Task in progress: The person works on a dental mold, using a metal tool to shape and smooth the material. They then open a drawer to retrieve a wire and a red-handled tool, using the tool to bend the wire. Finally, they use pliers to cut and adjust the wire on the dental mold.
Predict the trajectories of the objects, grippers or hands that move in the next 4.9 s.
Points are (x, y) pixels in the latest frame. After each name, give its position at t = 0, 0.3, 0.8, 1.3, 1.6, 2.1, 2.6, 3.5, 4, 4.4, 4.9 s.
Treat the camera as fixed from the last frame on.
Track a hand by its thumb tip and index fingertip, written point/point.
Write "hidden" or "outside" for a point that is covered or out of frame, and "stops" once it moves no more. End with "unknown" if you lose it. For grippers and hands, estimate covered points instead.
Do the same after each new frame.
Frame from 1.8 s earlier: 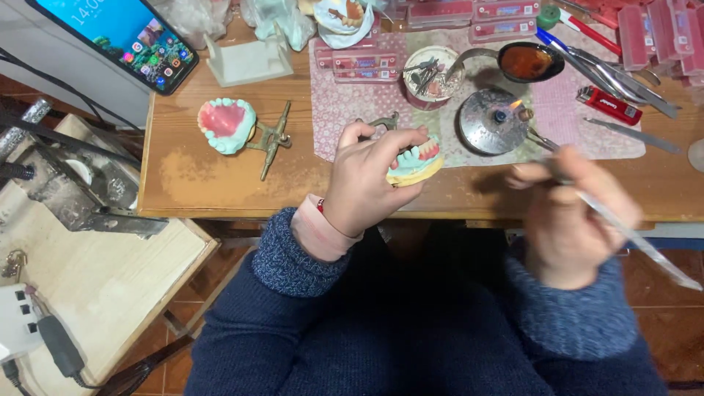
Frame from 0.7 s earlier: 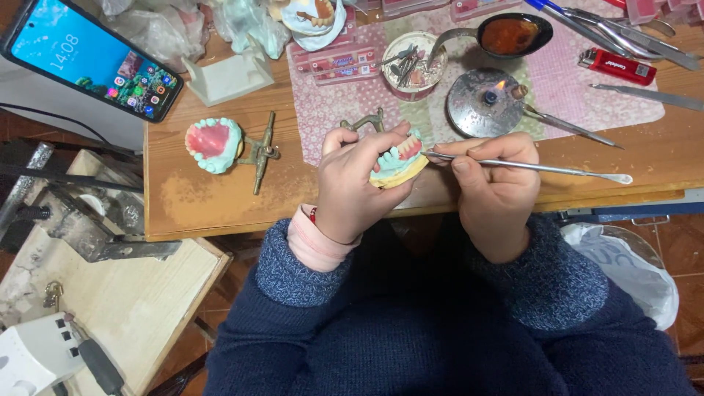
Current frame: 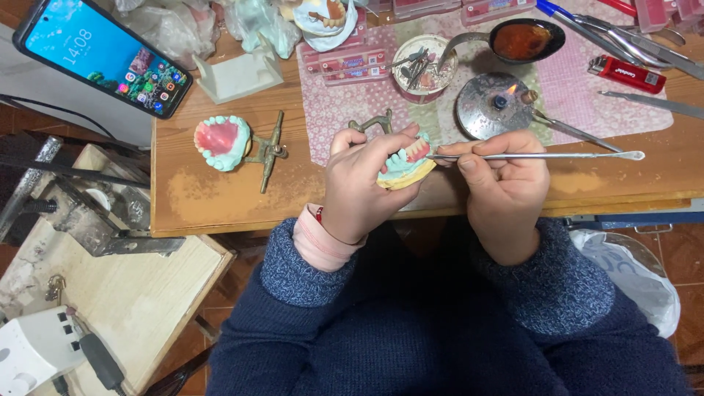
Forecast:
long double-ended metal wax spatula: (536, 156) (533, 155) (533, 153) (533, 160) (522, 183) (494, 215) (466, 227) (453, 234) (461, 230) (476, 222) (497, 201)
right hand: (468, 156)/(485, 146) (465, 157)/(483, 145) (472, 155)/(493, 144) (461, 157)/(481, 153) (459, 167)/(484, 163) (438, 178)/(463, 179) (421, 185)/(448, 186) (413, 186)/(433, 193) (417, 185)/(440, 189) (425, 182)/(447, 185) (449, 174)/(475, 171)

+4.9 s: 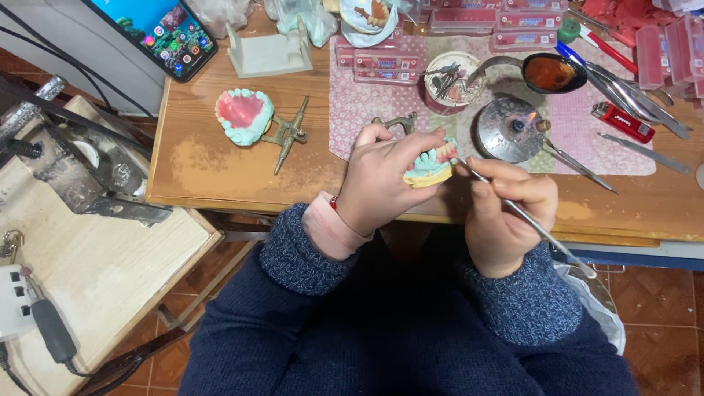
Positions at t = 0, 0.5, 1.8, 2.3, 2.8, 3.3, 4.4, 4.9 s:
lower dental mold with yellow base on metal articulator frame: (429, 164) (436, 167) (434, 168) (434, 167) (418, 150) (387, 129) (441, 150) (437, 157)
long double-ended metal wax spatula: (524, 216) (689, 77) (695, 70) outside (608, 137) (600, 135) stops
translucent plastic alcohol torch bottle: (701, 176) (701, 176) (701, 176) (701, 176) (701, 176) (701, 176) outside (533, 206)
left hand: (444, 183)/(442, 142) (439, 185)/(444, 149) (438, 186)/(443, 148) (435, 184)/(443, 147) (434, 165)/(424, 129) (407, 146)/(380, 108) (447, 170)/(450, 130) (447, 173)/(448, 120)
right hand: (479, 183)/(505, 185) (634, 58)/(675, 71) (632, 67)/(659, 76) outside (636, 154)/(634, 154) (418, 239)/(437, 180) outside (487, 227)/(523, 191)

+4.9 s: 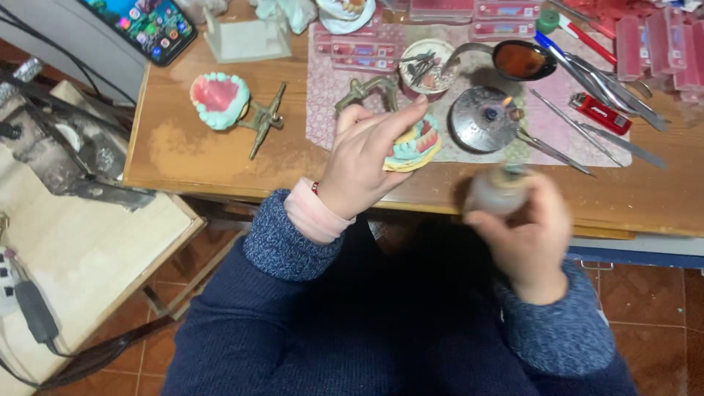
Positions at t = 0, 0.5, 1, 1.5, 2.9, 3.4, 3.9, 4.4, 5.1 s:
lower dental mold with yellow base on metal articulator frame: (412, 145) (396, 138) (401, 142) (410, 160) (410, 160) (397, 151) (399, 131) (423, 138) (424, 136)
long double-ended metal wax spatula: (576, 126) (576, 126) (576, 126) (576, 126) (576, 126) (576, 126) (576, 126) (576, 126) (591, 128)
translucent plastic alcohol torch bottle: (498, 192) (436, 183) (531, 171) (665, 147) hidden hidden outside stops
left hand: (425, 161)/(420, 107) (424, 159)/(405, 97) (419, 160)/(412, 106) (420, 181)/(411, 151) (392, 191)/(380, 141) (390, 184)/(371, 144) (396, 172)/(370, 149) (390, 171)/(380, 149) (394, 168)/(381, 143)
right hand: (469, 216)/(504, 178) (422, 208)/(446, 161) (517, 193)/(557, 155) (646, 190)/(661, 186) (412, 188)/(440, 136) (405, 181)/(424, 112) (406, 156)/(432, 88) (547, 147)/(553, 145) (632, 152)/(639, 137)

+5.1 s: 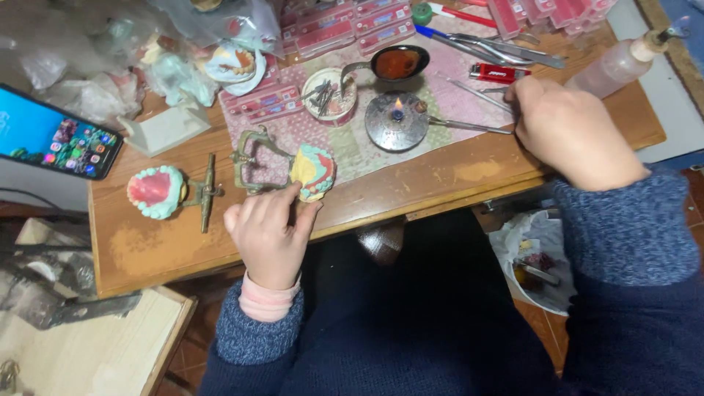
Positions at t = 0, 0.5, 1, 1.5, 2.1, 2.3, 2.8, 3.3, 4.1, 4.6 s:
lower dental mold with yellow base on metal articulator frame: (312, 173) (279, 189) (265, 196) (262, 199) (260, 201) (262, 200) (301, 194) (301, 194) (301, 194) (267, 188)
long double-ended metal wax spatula: (488, 98) (558, 100) (366, 142) (349, 115) (357, 125) (357, 127) (412, 132) outside (550, 209) (324, 118)
left hand: (319, 201)/(298, 185) (313, 212)/(291, 191) (313, 212)/(294, 190) (305, 216)/(284, 188) (303, 211)/(289, 214) (303, 211)/(290, 213) (300, 223)/(289, 228) (554, 249)/(563, 242) (335, 208)/(319, 230) (302, 207)/(278, 178)
right hand: (520, 109)/(521, 95) (559, 133)/(552, 124) (330, 172)/(323, 170) (323, 156)/(328, 153) (325, 162)/(330, 154) (326, 165)/(331, 156) (364, 158)/(371, 151) outside (487, 195)/(485, 191) (317, 154)/(318, 149)

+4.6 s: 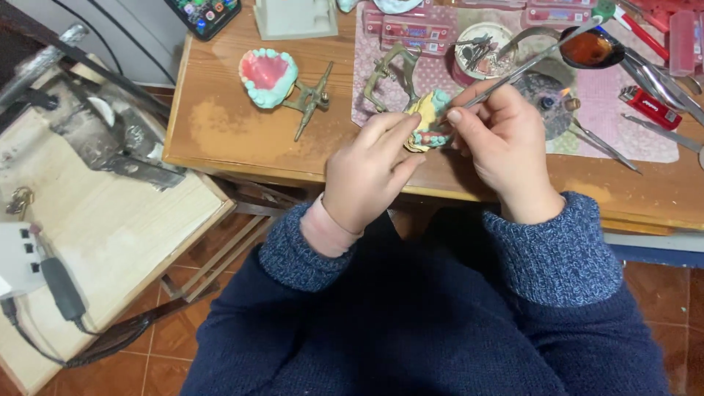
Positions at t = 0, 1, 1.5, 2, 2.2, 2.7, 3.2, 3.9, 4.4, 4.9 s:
lower dental mold with yellow base on metal articulator frame: (429, 120) (423, 105) (419, 106) (426, 107) (425, 108) (429, 102) (415, 109) (415, 109) (415, 109) (430, 109)
long double-ended metal wax spatula: (515, 74) (457, 49) (441, 43) (492, 100) (625, 79) (680, 114) (639, 114) stops
short pointed metal wax knife: (606, 147) (606, 147) (606, 147) (606, 147) (606, 147) (606, 147) (576, 140) (599, 166) (617, 142) (623, 145)
left hand: (421, 157)/(418, 116) (429, 135)/(421, 118) (428, 133)/(418, 119) (424, 134)/(422, 111) (426, 136)/(425, 113) (444, 125)/(448, 112) (382, 121)/(384, 117) (233, 94)/(222, 82) (281, 107)/(269, 95) (445, 147)/(449, 115)
right hand: (455, 110)/(459, 105) (445, 103)/(451, 98) (428, 105)/(434, 100) (447, 128)/(456, 123) (543, 101)/(549, 97) (634, 143)/(639, 142) (575, 153)/(582, 152) (577, 137)/(581, 132) (601, 126)/(594, 118) (606, 131)/(597, 124)

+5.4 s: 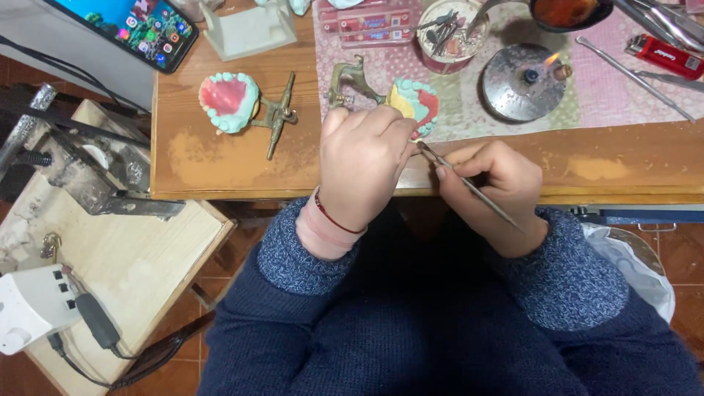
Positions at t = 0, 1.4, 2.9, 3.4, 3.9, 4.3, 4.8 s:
short pointed metal wax knife: (470, 185) (461, 185) (459, 184) (455, 186) (443, 193) (458, 193) (451, 194)
right hand: (444, 168)/(464, 172) (434, 164)/(458, 174) (430, 163)/(452, 169) (425, 162)/(447, 168) (416, 165)/(435, 172) (427, 167)/(451, 173) (419, 166)/(443, 175)

